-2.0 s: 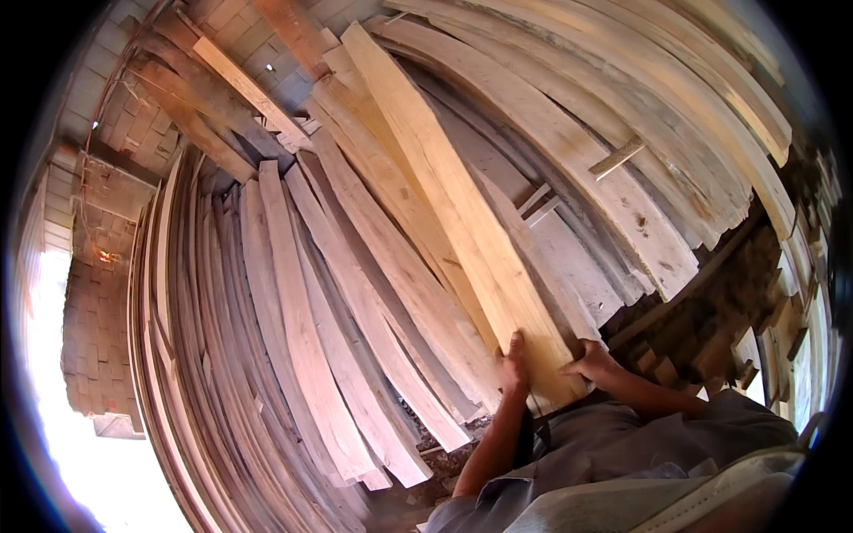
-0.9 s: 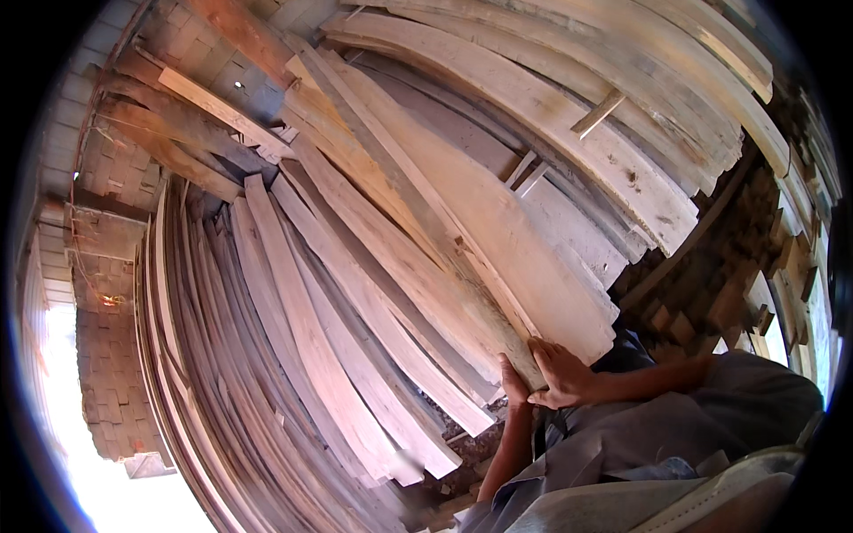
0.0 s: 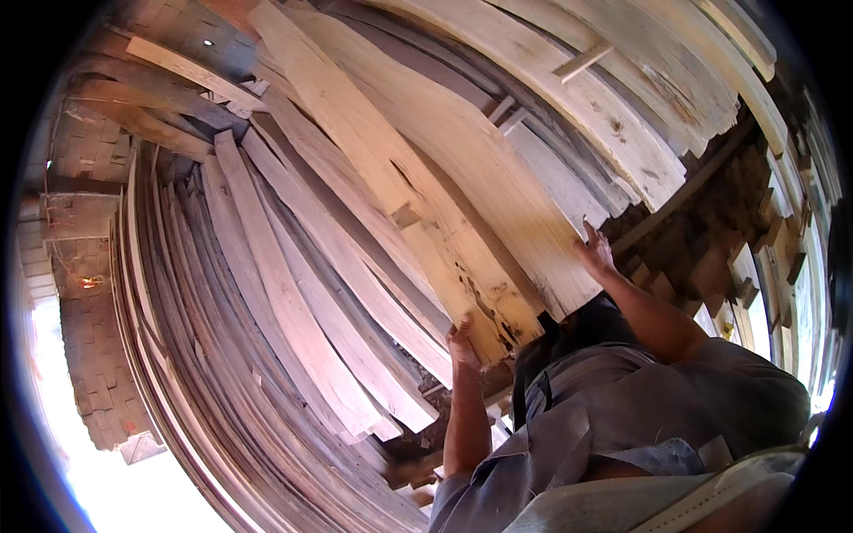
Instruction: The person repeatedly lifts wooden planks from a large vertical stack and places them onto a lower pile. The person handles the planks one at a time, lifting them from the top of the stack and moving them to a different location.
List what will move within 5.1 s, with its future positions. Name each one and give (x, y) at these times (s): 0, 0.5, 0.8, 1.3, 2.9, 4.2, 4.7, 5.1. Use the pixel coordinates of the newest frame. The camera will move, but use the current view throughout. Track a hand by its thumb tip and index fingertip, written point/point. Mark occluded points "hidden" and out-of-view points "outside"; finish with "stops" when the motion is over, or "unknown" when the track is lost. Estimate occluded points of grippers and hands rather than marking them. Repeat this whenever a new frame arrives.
pale plank with square notch and dark cracks: (393, 180) (413, 169) (424, 144) (410, 148) (386, 141) (390, 125) (402, 79) (402, 79)
wide tan plank with wavy edge: (467, 160) (467, 149) (450, 125) (416, 131) stops
long narrow plank with dark knot hole: (680, 27) (680, 27) (680, 27) (680, 27) outside (560, 26) (520, 22) (533, 24)
left hand: (468, 314)/(473, 310) (510, 301)/(501, 290) (513, 297)/(503, 288) (481, 247)/(450, 246) (454, 253)/(429, 263) (469, 253)/(445, 259) (580, 178)/(554, 167) (631, 145)/(624, 152)
right hand: (570, 245)/(579, 225) (558, 268)/(550, 255) (550, 275)/(551, 251) (730, 213)/(723, 220) (747, 195)/(735, 177) (666, 201)/(678, 164) (664, 186)/(679, 151) (672, 190)/(680, 154)

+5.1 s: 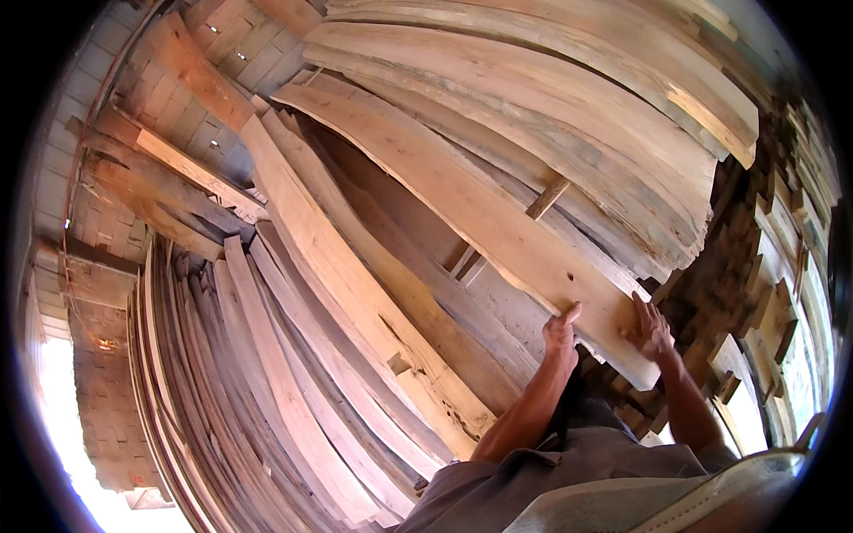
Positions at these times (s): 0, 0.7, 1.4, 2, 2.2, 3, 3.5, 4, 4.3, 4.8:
long narrow plank with dark knot hole: (467, 207) (503, 175) (542, 203) (512, 190) stops
broad tapered live-edge slab: (546, 100) (546, 100) (546, 100) (542, 113) (537, 115) (498, 195) (448, 210) (501, 164) (498, 201) (416, 251)
left hand: (578, 304)/(576, 303) (639, 289)/(623, 258) (615, 299)/(610, 270) (579, 313)/(562, 290) (568, 318)/(548, 301) (550, 289)/(560, 287) (474, 319)/(491, 311) (576, 268)/(559, 276) (463, 273)/(452, 277) (497, 327)/(461, 323)
right hand: (625, 335)/(638, 292) (700, 334)/(674, 337) (702, 296)/(707, 294) (699, 166)/(698, 157) (701, 166)/(697, 160) (657, 285)/(677, 251) (613, 321)/(593, 304) (667, 270)/(670, 216) (601, 364)/(604, 310) (622, 346)/(622, 300)

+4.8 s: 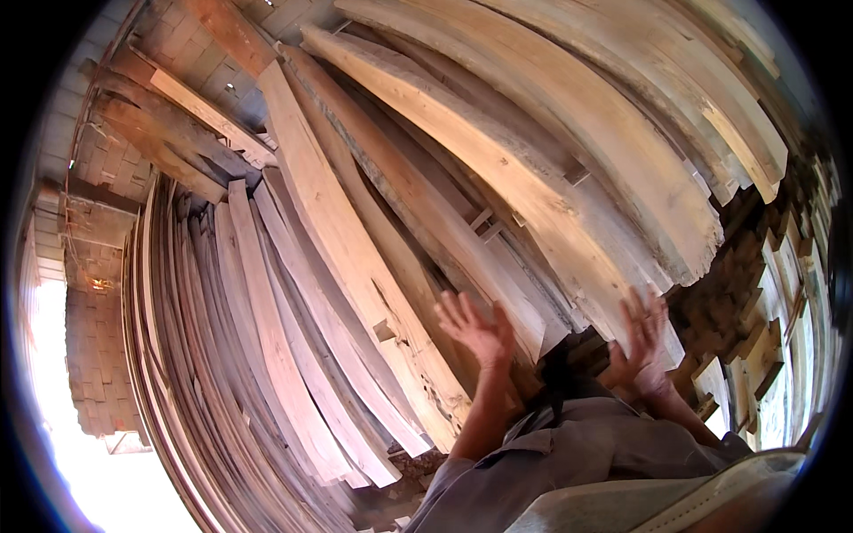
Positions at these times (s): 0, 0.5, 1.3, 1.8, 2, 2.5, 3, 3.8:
long narrow plank with dark knot hole: (500, 157) (523, 160) (514, 157) stops
broad tapered live-edge slab: (426, 213) (426, 213) (431, 210) (437, 213) (443, 200) (436, 231) (428, 221) (422, 224)
left hand: (497, 302)/(461, 292) (420, 333)/(396, 328) (418, 334)/(395, 332) (415, 341)/(392, 338) (419, 337)/(395, 333) (424, 335)/(401, 330) (420, 338)/(396, 333) (424, 334)/(404, 328)
right hand: (619, 346)/(628, 301) (629, 332)/(642, 299) (541, 347)/(537, 353) (554, 342)/(548, 345) (581, 336)/(577, 337) (533, 352)/(524, 333) (517, 339)/(518, 333) (549, 382)/(542, 373)

